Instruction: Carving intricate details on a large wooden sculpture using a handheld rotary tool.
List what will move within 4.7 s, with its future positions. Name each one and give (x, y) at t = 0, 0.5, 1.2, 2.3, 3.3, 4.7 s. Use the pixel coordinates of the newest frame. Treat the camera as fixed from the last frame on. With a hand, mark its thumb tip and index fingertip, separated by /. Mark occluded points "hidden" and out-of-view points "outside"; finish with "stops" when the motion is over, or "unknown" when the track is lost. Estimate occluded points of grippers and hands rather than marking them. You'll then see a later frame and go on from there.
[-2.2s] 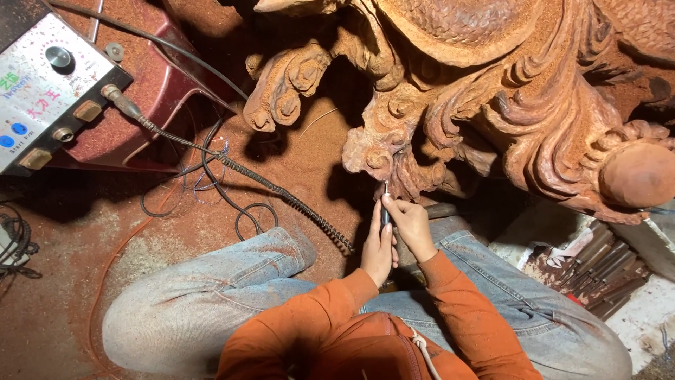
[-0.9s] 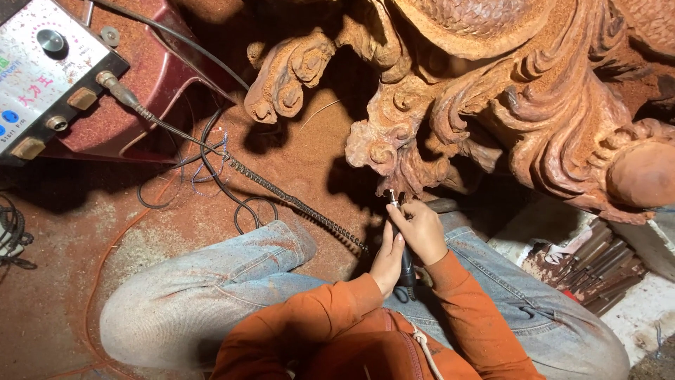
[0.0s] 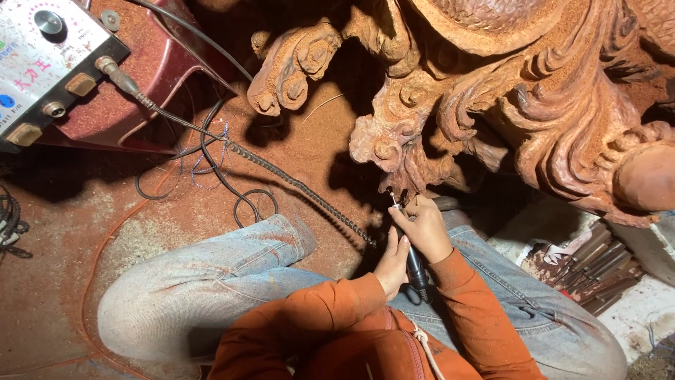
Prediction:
black handheld rotary carving tool: (409, 247) (411, 248) (412, 248) (373, 235) (346, 211) (352, 206)
left hand: (406, 237)/(394, 227) (406, 238)/(395, 228) (407, 237)/(396, 224) (381, 242)/(373, 223) (354, 217)/(354, 203) (360, 212)/(358, 198)
right hand: (391, 209)/(411, 227) (389, 211)/(410, 227) (391, 212)/(412, 227) (377, 217)/(389, 229) (360, 197)/(357, 201) (367, 191)/(362, 201)

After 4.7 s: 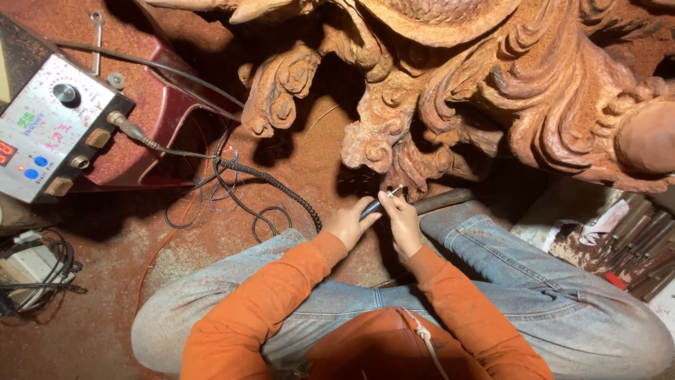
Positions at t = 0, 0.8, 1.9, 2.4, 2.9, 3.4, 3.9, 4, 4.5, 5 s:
black handheld rotary carving tool: (368, 211) (369, 213) (373, 208) (374, 207) (378, 214) (376, 195) (381, 200) (381, 203) (404, 239) (454, 250)
left hand: (376, 216)/(373, 202) (377, 219)/(374, 206) (377, 214)/(377, 196) (377, 214)/(382, 189) (379, 223)/(384, 196) (379, 202)/(379, 178) (382, 208)/(385, 181) (383, 211)/(387, 183) (411, 244)/(399, 215) (458, 243)/(439, 225)
right hand: (380, 194)/(378, 205) (384, 193)/(381, 208) (384, 189)/(379, 203) (387, 187)/(381, 200) (389, 193)/(384, 206) (385, 175)/(385, 195) (388, 182)/(385, 199) (390, 185)/(387, 202) (398, 214)/(402, 227) (424, 218)/(444, 223)

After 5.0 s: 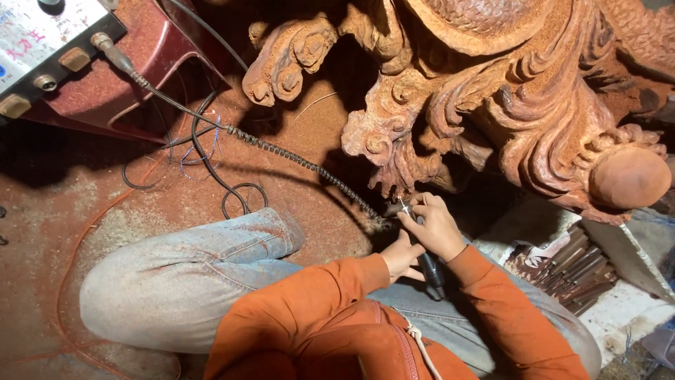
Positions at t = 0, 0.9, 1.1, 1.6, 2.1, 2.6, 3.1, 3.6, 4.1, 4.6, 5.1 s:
black handheld rotary carving tool: (422, 251) (414, 251) (414, 252) (409, 250) (405, 250) (400, 245) (392, 240) (385, 225) stops
left hand: (426, 244)/(409, 227) (421, 242)/(401, 224) (420, 243)/(402, 225) (416, 241)/(401, 224) (414, 241)/(399, 221) (409, 238)/(395, 216) (402, 236)/(393, 213) (389, 232)/(385, 213) (388, 231)/(385, 212) (389, 231)/(386, 209) (390, 228)/(386, 206)
right hand: (400, 216)/(418, 224) (397, 212)/(416, 224) (396, 212)/(415, 224) (394, 209)/(413, 224) (393, 206)/(411, 225) (393, 203)/(404, 220) (393, 205)/(398, 220) (389, 206)/(394, 225) (388, 205)/(391, 222) (391, 204)/(393, 217) (390, 200)/(391, 212)

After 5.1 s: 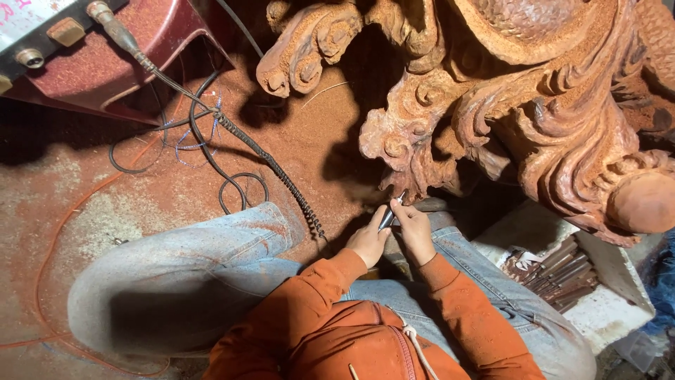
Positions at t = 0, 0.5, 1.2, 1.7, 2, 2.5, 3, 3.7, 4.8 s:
left hand: (389, 230)/(386, 207) (384, 234)/(379, 211) (382, 233)/(378, 212) (382, 235)/(377, 212) (383, 237)/(377, 213) (378, 231)/(375, 205) (379, 225)/(374, 201) (376, 226)/(369, 203) (380, 239)/(370, 209)
right hand: (391, 201)/(390, 213) (386, 205)/(386, 218) (384, 206)/(384, 224) (386, 207)/(384, 224) (383, 208)/(383, 225) (381, 203)/(374, 212) (380, 196)/(371, 207) (380, 197)/(377, 215) (391, 203)/(382, 200)

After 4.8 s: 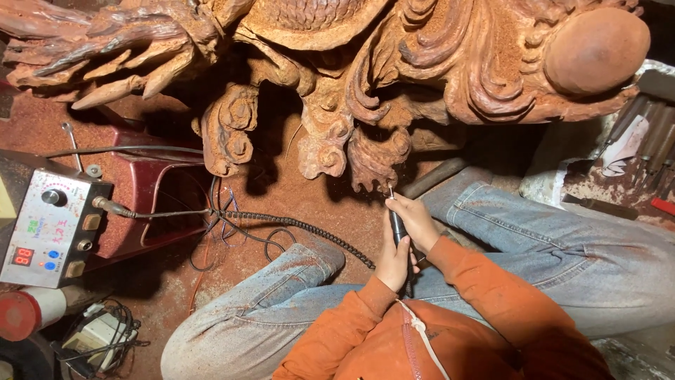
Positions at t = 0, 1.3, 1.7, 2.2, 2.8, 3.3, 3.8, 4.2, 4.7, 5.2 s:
left hand: (403, 235)/(385, 213) (393, 240)/(379, 213) (393, 242)/(378, 213) (393, 242)/(379, 214) (392, 244)/(377, 218) (393, 243)/(380, 215) (391, 238)/(378, 211) stops
right hand: (387, 203)/(385, 201) (381, 208)/(384, 219) (379, 210)/(384, 222) (379, 211)/(382, 223) (379, 212)/(385, 224) (377, 211)/(384, 224) (378, 208)/(387, 220) stops

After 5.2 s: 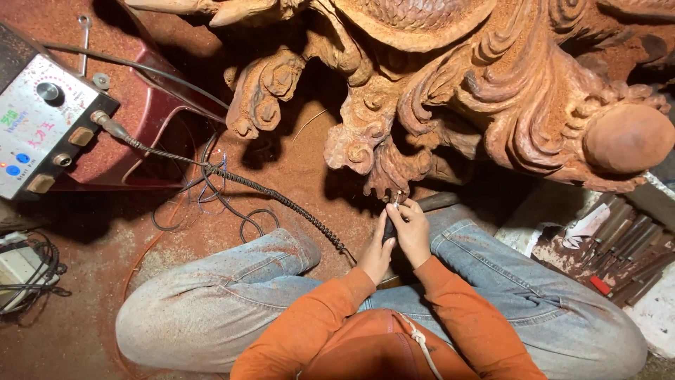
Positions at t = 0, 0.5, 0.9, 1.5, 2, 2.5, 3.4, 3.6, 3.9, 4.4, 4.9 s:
black handheld rotary carving tool: (389, 229) (389, 229) (389, 228) (389, 227) (389, 228) (390, 229) (393, 230) (393, 230) (393, 229) (397, 231) (440, 250)
left hand: (391, 239)/(384, 211) (391, 239)/(384, 210) (391, 236)/(384, 208) (392, 235)/(382, 205) (392, 237)/(384, 207) (393, 238)/(384, 211) (396, 238)/(386, 213) (396, 237)/(386, 212) (397, 237)/(385, 213) (400, 238)/(389, 215) (443, 250)/(419, 233)
right hand: (388, 207)/(391, 221) (387, 206)/(391, 222) (388, 206)/(391, 219) (388, 205)/(392, 218) (388, 206)/(392, 222) (387, 207)/(392, 222) (387, 208)/(392, 219) (387, 208)/(391, 219) (387, 207)/(392, 218) (391, 209)/(396, 221) (406, 217)/(426, 227)

